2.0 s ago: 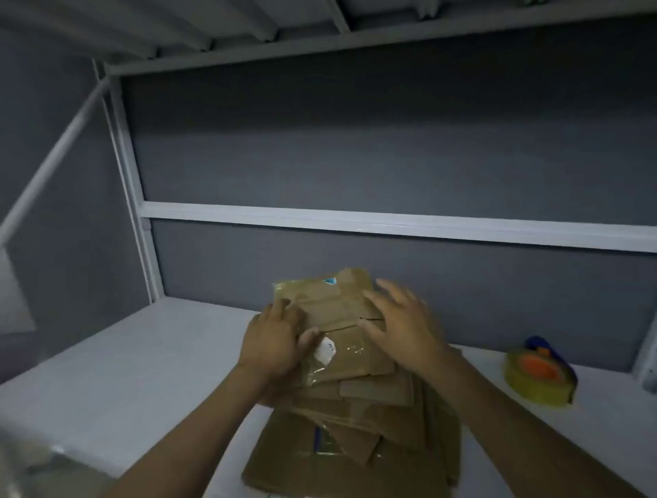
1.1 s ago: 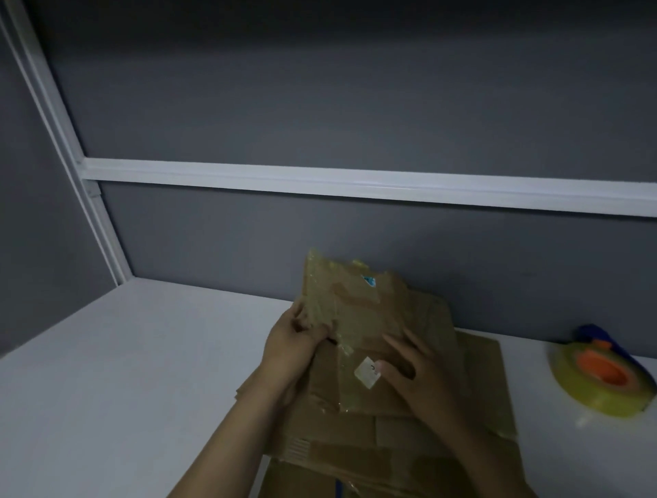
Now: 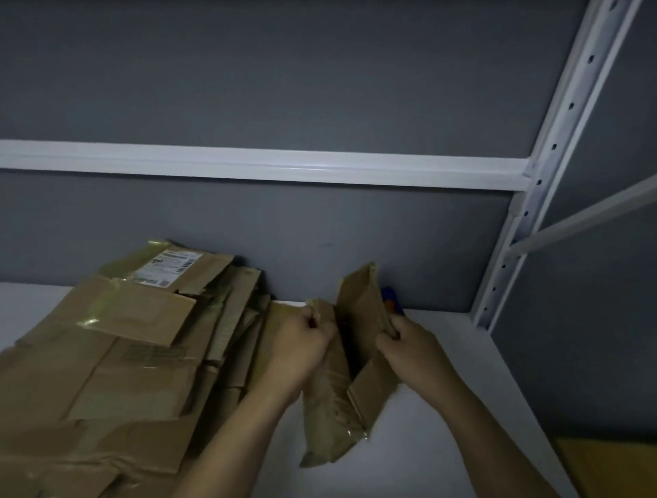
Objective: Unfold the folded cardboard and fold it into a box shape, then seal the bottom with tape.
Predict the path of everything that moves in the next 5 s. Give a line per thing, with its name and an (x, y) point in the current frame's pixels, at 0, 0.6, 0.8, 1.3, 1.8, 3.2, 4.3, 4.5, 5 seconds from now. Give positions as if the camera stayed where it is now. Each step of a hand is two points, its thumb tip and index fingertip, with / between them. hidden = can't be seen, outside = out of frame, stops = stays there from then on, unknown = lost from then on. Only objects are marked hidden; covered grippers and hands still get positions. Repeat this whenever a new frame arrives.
small brown cardboard box: (347, 365) (354, 343) (350, 346) (350, 362) (338, 380) (369, 368) (354, 384) stops
blue and orange tape dispenser with tape roll: (390, 301) (390, 301) (390, 301) (390, 301) (390, 301) (394, 315) (393, 313) (399, 309) (413, 323)
left hand: (332, 326)/(334, 335) (312, 309)/(321, 288) (330, 315)/(327, 300) (339, 310)/(322, 267) (336, 338)/(324, 294) (362, 387)/(364, 319) (337, 269)/(336, 283) (286, 247)/(285, 254) (304, 309)/(307, 307)
right hand: (377, 333)/(369, 333) (388, 298)/(384, 281) (377, 328)/(387, 284) (394, 312)/(388, 303) (373, 401)/(361, 347) (404, 323)/(412, 333) (411, 320)/(400, 264) (417, 317)/(408, 260) (412, 320)/(385, 292)

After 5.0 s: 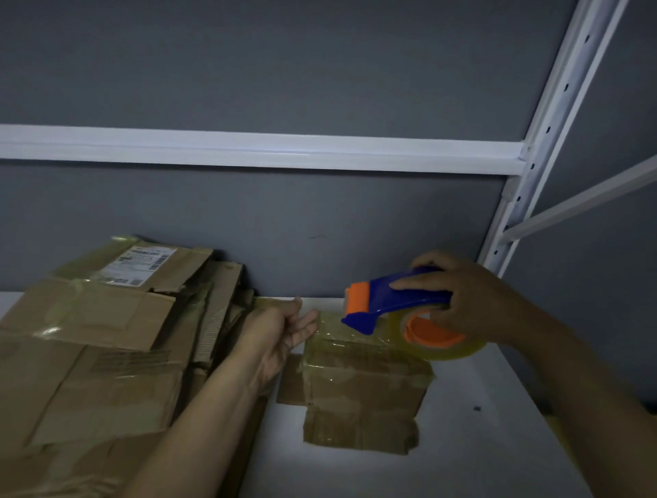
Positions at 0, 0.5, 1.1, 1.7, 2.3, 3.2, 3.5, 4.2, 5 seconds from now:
small brown cardboard box: (363, 383) (363, 383) (368, 387) (362, 376) (370, 379) (376, 378) (376, 378) (379, 390) (372, 378)
blue and orange tape dispenser with tape roll: (419, 313) (396, 325) (397, 327) (469, 335) (468, 351) (522, 418) (505, 425) (519, 452) (519, 458)
left hand: (300, 305)/(303, 302) (296, 331)/(295, 341) (348, 384)/(328, 294) (338, 377)/(343, 305) (384, 384)/(377, 313) (404, 400)/(412, 322) (396, 407)/(412, 323) (407, 407)/(410, 312) (391, 399)/(407, 319)
right hand: (418, 310)/(391, 282) (393, 316)/(357, 295) (364, 321)/(353, 305) (440, 335)/(420, 313) (436, 346)/(420, 320) (490, 427)/(482, 377) (467, 422)/(461, 383) (522, 406)/(508, 404) (418, 362)/(428, 352)

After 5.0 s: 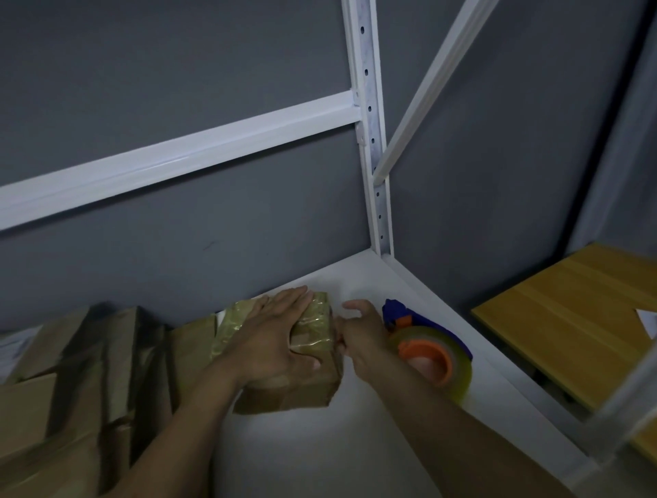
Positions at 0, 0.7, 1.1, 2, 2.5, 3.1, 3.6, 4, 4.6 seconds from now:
small brown cardboard box: (287, 351) (281, 356) (274, 348) (270, 324) (249, 327) (249, 327) (249, 327) (226, 329) (248, 321)
blue and orange tape dispenser with tape roll: (429, 354) (429, 354) (429, 354) (410, 363) (347, 300) (359, 293) (359, 306) (330, 316) (380, 315)
left hand: (322, 359)/(311, 284) (303, 363)/(296, 287) (272, 359)/(259, 303) (358, 326)/(345, 322) (315, 293)/(311, 268) (226, 315)/(233, 321) (241, 322)/(252, 345) (271, 332)/(253, 302) (293, 354)/(276, 297)
right hand: (336, 317)/(343, 304) (324, 319)/(317, 329) (301, 311)/(309, 293) (406, 346)/(415, 336) (350, 307)/(348, 236) (351, 304)/(327, 257) (342, 313)/(315, 270) (314, 322)/(290, 277) (363, 326)/(339, 282)

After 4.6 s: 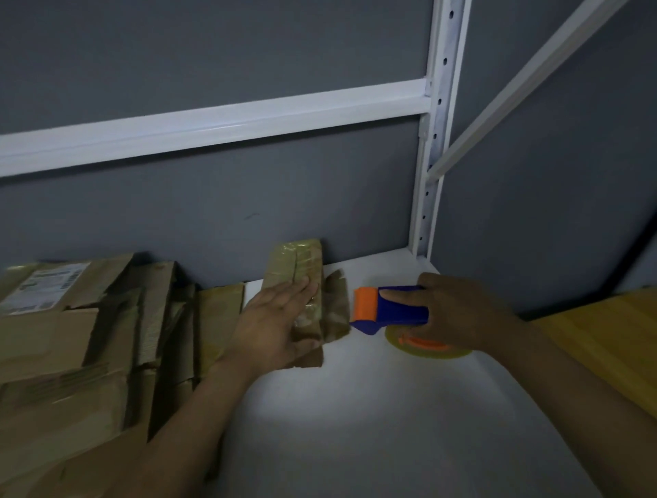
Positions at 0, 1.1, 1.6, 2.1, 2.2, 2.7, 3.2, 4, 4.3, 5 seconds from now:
small brown cardboard box: (298, 298) (307, 298) (298, 293) (290, 298) (284, 297) (282, 303) (277, 296) (286, 298) (297, 312) (296, 302)
blue and orange tape dispenser with tape roll: (416, 318) (428, 342) stops
left hand: (319, 339)/(311, 279) (309, 284)/(309, 265) (309, 283)/(309, 264) (286, 277)/(296, 272) (266, 274)/(279, 271) (269, 321)/(274, 292) (288, 307)/(273, 297) (278, 319)/(280, 288) (276, 287)/(272, 260) (295, 331)/(290, 305)
right hand: (395, 326)/(378, 276) (348, 285)/(345, 299) (318, 296)/(311, 310) (311, 295)/(314, 289) (313, 300)/(313, 274) (317, 320)/(305, 293) (295, 297)/(309, 293) (299, 311)/(301, 293) (326, 307)/(329, 293) (337, 281)/(328, 251)

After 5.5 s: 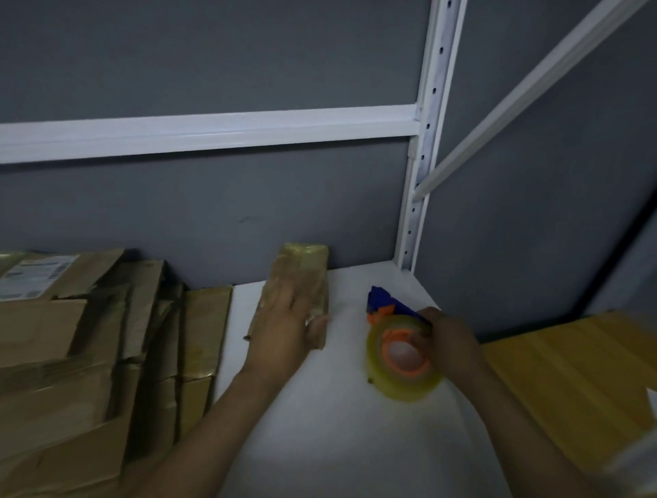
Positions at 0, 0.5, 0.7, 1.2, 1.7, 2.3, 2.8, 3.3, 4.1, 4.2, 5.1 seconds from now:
small brown cardboard box: (298, 293) (292, 293) (292, 293) (292, 293) (292, 293) (282, 282) (291, 288) (295, 293) (282, 289) (281, 291) (272, 286)
blue and orange tape dispenser with tape roll: (400, 347) (373, 284) (353, 286) (373, 295) (361, 309) (342, 311) (363, 322) (380, 345) (370, 340) stops
left hand: (329, 316)/(312, 283) (335, 295)/(331, 269) (298, 229)/(322, 259) (232, 283)/(234, 280) (257, 295)/(256, 322) (301, 330)/(286, 290) (297, 340)/(288, 290) (308, 326)/(292, 275) (281, 283)/(285, 283) (281, 282)/(286, 276) (273, 329)/(272, 299)
right hand: (413, 331)/(413, 323) (374, 287)/(384, 234) (351, 292)/(355, 233) (363, 307)/(352, 259) (356, 321)/(342, 276) (330, 325)/(322, 275) (339, 330)/(332, 291) (359, 328)/(350, 309) unknown

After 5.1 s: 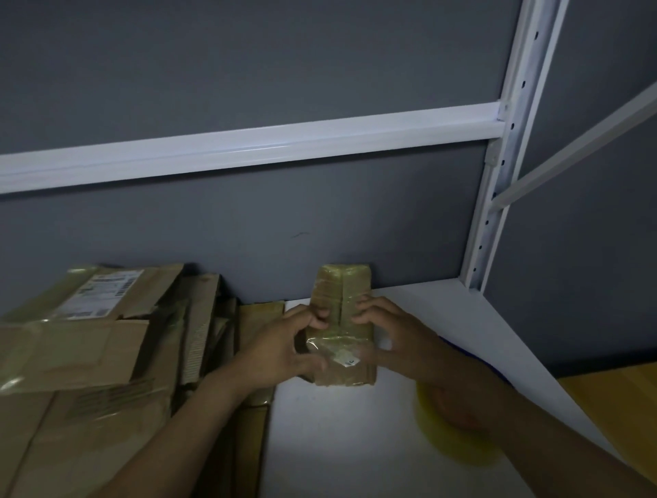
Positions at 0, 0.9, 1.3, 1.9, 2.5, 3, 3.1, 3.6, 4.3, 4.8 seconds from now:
small brown cardboard box: (342, 325) (343, 337) (354, 350) (357, 342) (355, 338) (337, 343) (336, 345) (340, 355) (353, 364) (341, 343)
blue and orange tape dispenser with tape roll: (462, 402) (462, 402) (462, 402) (462, 402) (462, 402) (462, 402) (462, 402) (448, 399) (519, 410) (516, 394)
left hand: (334, 364)/(332, 328) (338, 357)/(328, 285) (364, 350)/(336, 318) (341, 349)/(319, 309) (339, 344)/(317, 298) (311, 327)/(303, 306) (305, 337)/(296, 319) (339, 338)/(311, 296) (370, 372)/(328, 307) (341, 370)/(302, 310)
right hand: (350, 348)/(349, 322) (374, 331)/(364, 317) (367, 325)/(356, 291) (387, 318)/(411, 285) (402, 319)/(402, 327) (380, 353)/(388, 326) (383, 359)/(387, 333) (437, 370)/(431, 326) (451, 349)/(451, 319) (388, 333)/(383, 339)

